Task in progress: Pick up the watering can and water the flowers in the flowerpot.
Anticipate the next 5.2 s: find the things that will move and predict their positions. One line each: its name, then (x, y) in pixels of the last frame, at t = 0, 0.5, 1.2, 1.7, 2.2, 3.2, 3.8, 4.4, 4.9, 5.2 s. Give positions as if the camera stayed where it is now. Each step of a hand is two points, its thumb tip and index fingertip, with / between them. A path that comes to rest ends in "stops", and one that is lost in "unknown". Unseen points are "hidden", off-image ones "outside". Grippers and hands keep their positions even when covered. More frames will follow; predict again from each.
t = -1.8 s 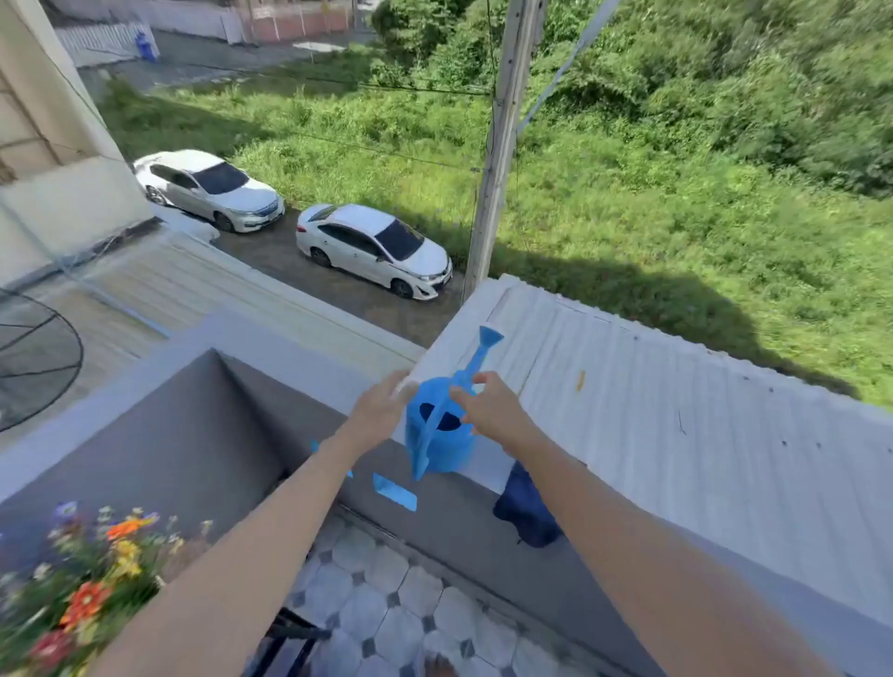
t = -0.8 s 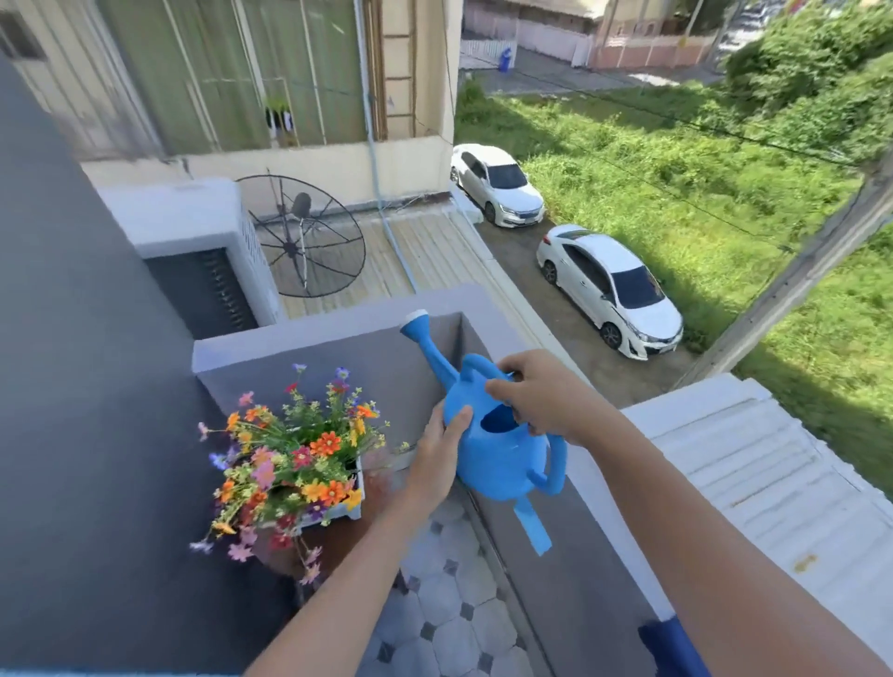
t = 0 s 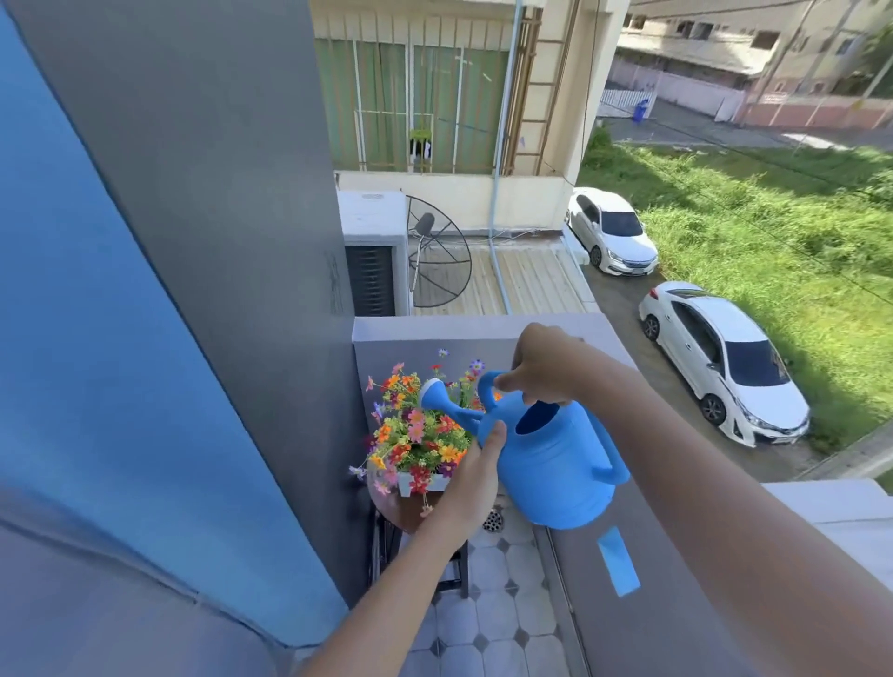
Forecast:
blue watering can: (551, 458) (539, 452) (600, 461) (594, 427) (544, 396) (559, 504) (591, 499) (546, 458) (593, 480) (640, 481)
left hand: (502, 418)/(523, 415) (485, 419)/(504, 416) (542, 418)/(558, 421) (548, 382)/(562, 388) (498, 359)/(521, 358) (500, 460)/(519, 463) (522, 447)/(535, 445) (491, 412)/(511, 416) (581, 436)/(581, 438) (644, 437)/(641, 444)
right hand: (508, 380)/(533, 389) (478, 375)/(507, 377) (532, 375)/(561, 378) (546, 346)/(568, 354) (491, 324)/(519, 327) (485, 415)/(526, 432) (510, 403)/(544, 403) (489, 370)/(524, 381) (599, 405)/(611, 431) (679, 437)/(669, 449)

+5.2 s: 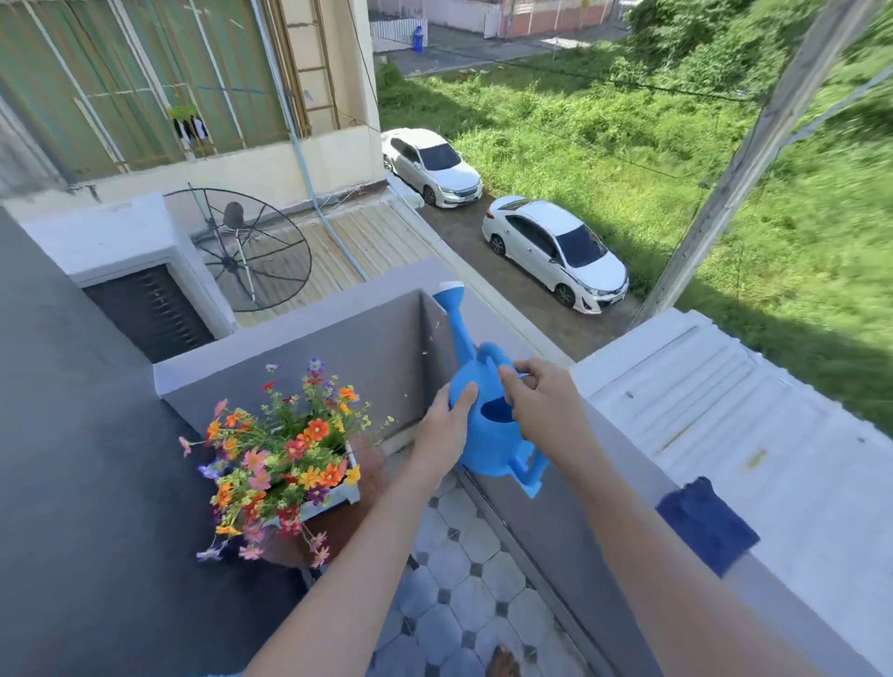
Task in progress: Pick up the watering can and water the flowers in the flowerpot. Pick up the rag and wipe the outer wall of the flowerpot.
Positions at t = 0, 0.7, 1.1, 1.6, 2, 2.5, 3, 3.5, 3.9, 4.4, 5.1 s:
blue watering can: (491, 419) (621, 413) (617, 412) (616, 422) stops
white flowerpot with colorful flowers: (286, 468) (286, 468) (286, 468) (286, 468) (286, 468) (286, 468) (286, 468) (286, 468) (288, 494) (265, 448) (214, 372)
dark blue rag: (707, 523) (707, 523) (707, 523) (707, 523) (707, 523) (683, 537) (536, 514) (434, 494) (419, 482) (380, 448) (312, 420)
left hand: (476, 380)/(480, 384) (619, 395)/(613, 386) (618, 387)/(613, 381) (648, 350)/(638, 336) (746, 489)/(742, 472) (665, 521)/(667, 493) (509, 498)/(509, 480) (351, 485)/(368, 494) (356, 482)/(368, 475) (279, 481)/(279, 483) (210, 454)/(200, 458)
right hand: (504, 368)/(500, 382) (638, 392)/(639, 391) (637, 385)/(638, 387) (714, 447)/(713, 448) (748, 551)/(757, 550) (697, 540)/(697, 549) (556, 497)/(555, 497) (437, 476)/(442, 476) (418, 467)/(423, 467) (377, 435)/(383, 422) (308, 400)/(306, 393)

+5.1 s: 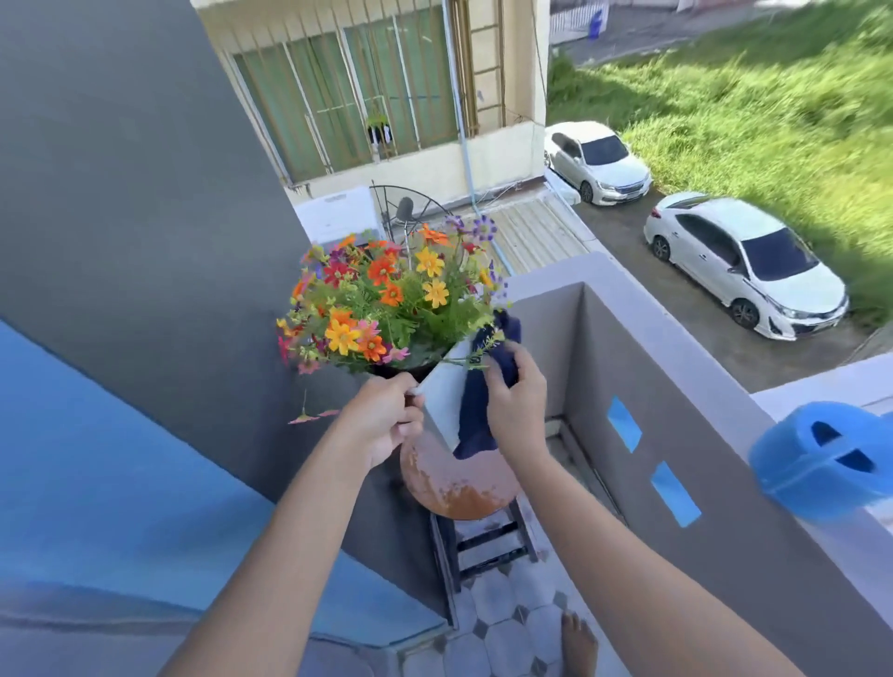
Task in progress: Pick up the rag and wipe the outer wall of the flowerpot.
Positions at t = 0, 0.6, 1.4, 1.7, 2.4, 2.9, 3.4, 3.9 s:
white flowerpot with colorful flowers: (405, 332) (396, 299) (407, 297) (412, 284) (405, 266) (394, 249) (402, 239) (399, 232)
dark blue rag: (484, 384) (464, 353) (505, 323) (505, 312) (520, 336) (483, 309) (501, 334) (457, 374)
left hand: (412, 391)/(408, 391) (412, 362)/(410, 358) (421, 377)/(419, 376) (424, 363)/(424, 360) (428, 351)/(418, 347) (420, 332)/(413, 329) (413, 331)/(408, 333) (414, 321)/(412, 325)
right hand: (490, 363)/(489, 356) (454, 365)/(453, 352) (520, 281)/(519, 281) (509, 286)/(509, 290) (523, 301)/(522, 297) (474, 292)/(476, 285) (519, 281)/(517, 279) (454, 339)/(464, 351)

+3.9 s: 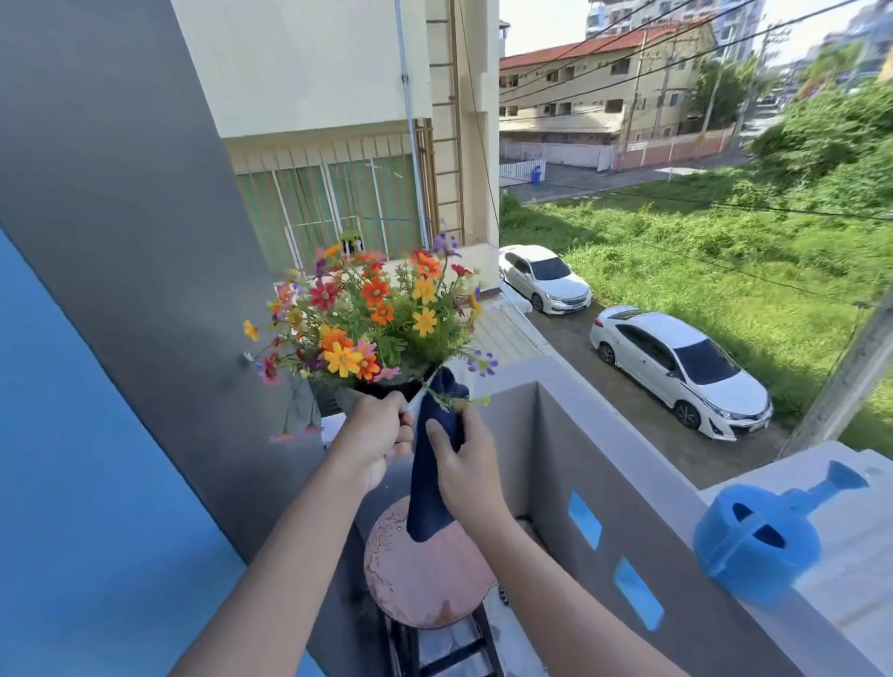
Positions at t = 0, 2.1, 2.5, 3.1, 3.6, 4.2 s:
white flowerpot with colorful flowers: (380, 335) (474, 336) (432, 348) (416, 307) (426, 276) (405, 274)
dark blue rag: (435, 454) (524, 425) (494, 429) (474, 396) (478, 338) (465, 316)
left hand: (399, 408)/(399, 411) (381, 440)/(374, 405) (439, 411)/(459, 419) (422, 353)/(439, 358) (431, 328)/(446, 331) (419, 312)/(427, 310)
right hand: (432, 424)/(440, 435) (553, 362)/(557, 362) (489, 353)/(520, 382) (473, 393)/(470, 366) (492, 308)/(490, 302) (464, 299)/(466, 286)

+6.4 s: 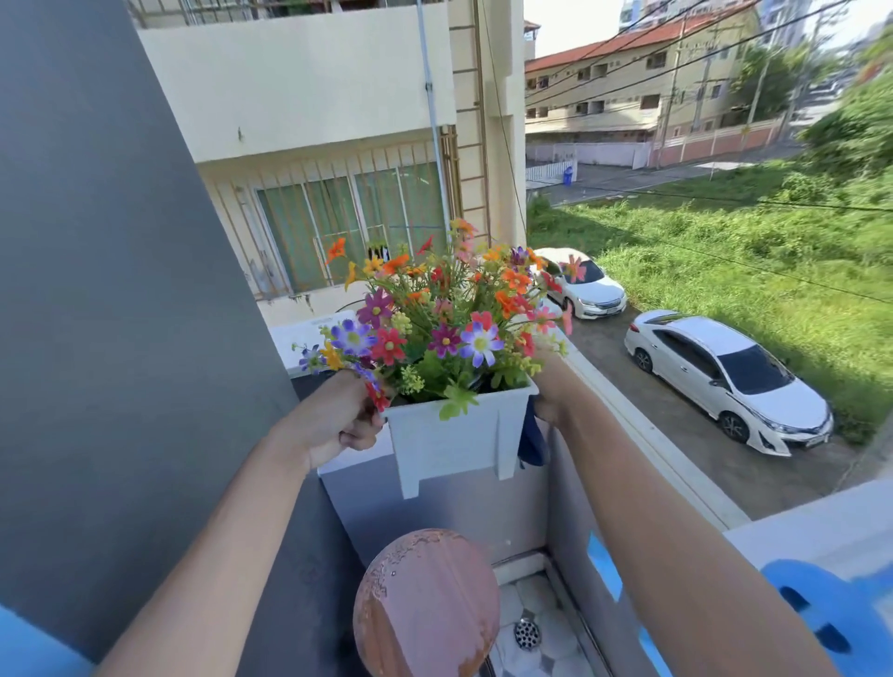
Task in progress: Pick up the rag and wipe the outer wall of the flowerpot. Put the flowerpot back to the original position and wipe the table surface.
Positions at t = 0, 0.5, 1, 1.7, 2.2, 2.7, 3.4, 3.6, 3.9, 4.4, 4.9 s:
white flowerpot with colorful flowers: (449, 366) (445, 361) (442, 358) (382, 332) (394, 359) (374, 380) (337, 412) (334, 424) (329, 435) (330, 436) (331, 442)
dark blue rag: (532, 433) (518, 430) (498, 437) (448, 438) (465, 404) (450, 434) (410, 555) (385, 566) (387, 561) (462, 549) (361, 604)
left hand: (368, 402)/(371, 401) (358, 392)/(371, 399) (443, 409)/(458, 427) (389, 381)/(405, 388) (391, 404)/(410, 423) (374, 418)/(396, 435) (351, 470)/(367, 466) (345, 474)/(360, 473) (339, 480)/(360, 484) (343, 485)/(359, 481) (341, 487)/(358, 488)
right hand: (515, 366)/(505, 372) (511, 373)/(531, 364) (503, 367)/(515, 374) (444, 421)/(442, 391) (480, 349)/(479, 338) (447, 406)/(445, 389) (406, 529)/(410, 516) (379, 598)/(382, 560) (393, 595)/(379, 562) (461, 574)/(465, 547) (352, 643)/(346, 607)

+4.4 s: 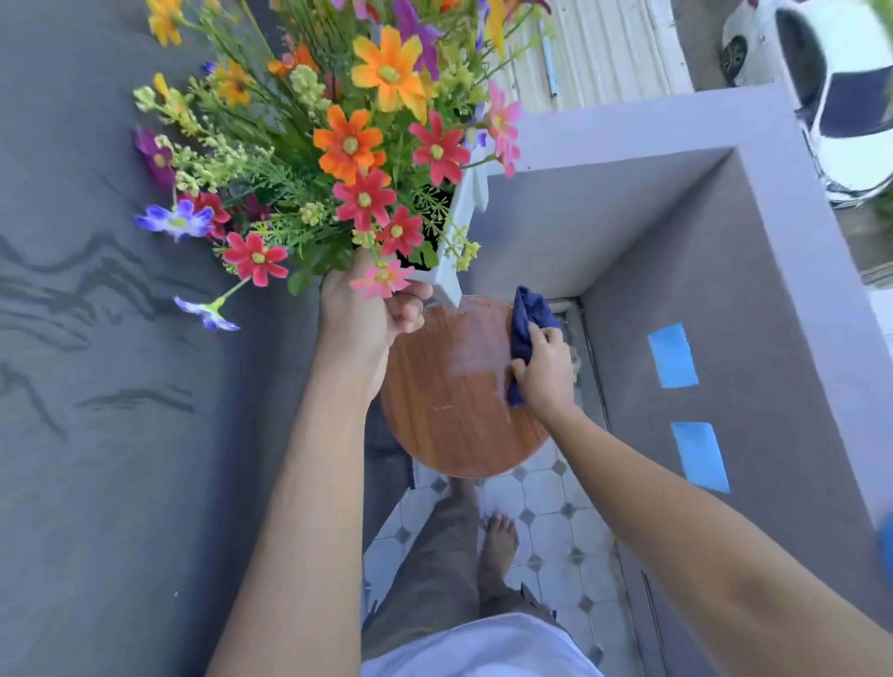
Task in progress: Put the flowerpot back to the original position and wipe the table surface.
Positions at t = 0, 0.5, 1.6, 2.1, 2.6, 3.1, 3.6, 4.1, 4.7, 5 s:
white flowerpot with colorful flowers: (349, 154) (350, 167) (352, 183) (354, 183) (352, 185) (355, 182) stops
dark blue rag: (527, 335) (392, 378) (405, 423) (540, 400) (408, 396) (521, 308) (398, 383) (491, 300) (398, 421) (522, 361)
left hand: (379, 264)/(414, 268) (375, 265)/(410, 277) (386, 288)/(420, 286) (391, 289)/(426, 283) (393, 282)/(421, 282) (387, 281)/(422, 282) (391, 286)/(420, 287) (387, 287)/(420, 283) (379, 277)/(412, 280) (387, 289)/(422, 288)
right hand: (522, 366)/(531, 332) (383, 418)/(373, 379) (413, 464)/(402, 425) (533, 432)/(538, 398) (403, 440)/(401, 402) (511, 331)/(520, 313) (389, 423)/(377, 391) (479, 325)/(486, 308) (415, 461)/(398, 430) (515, 395)/(520, 363)

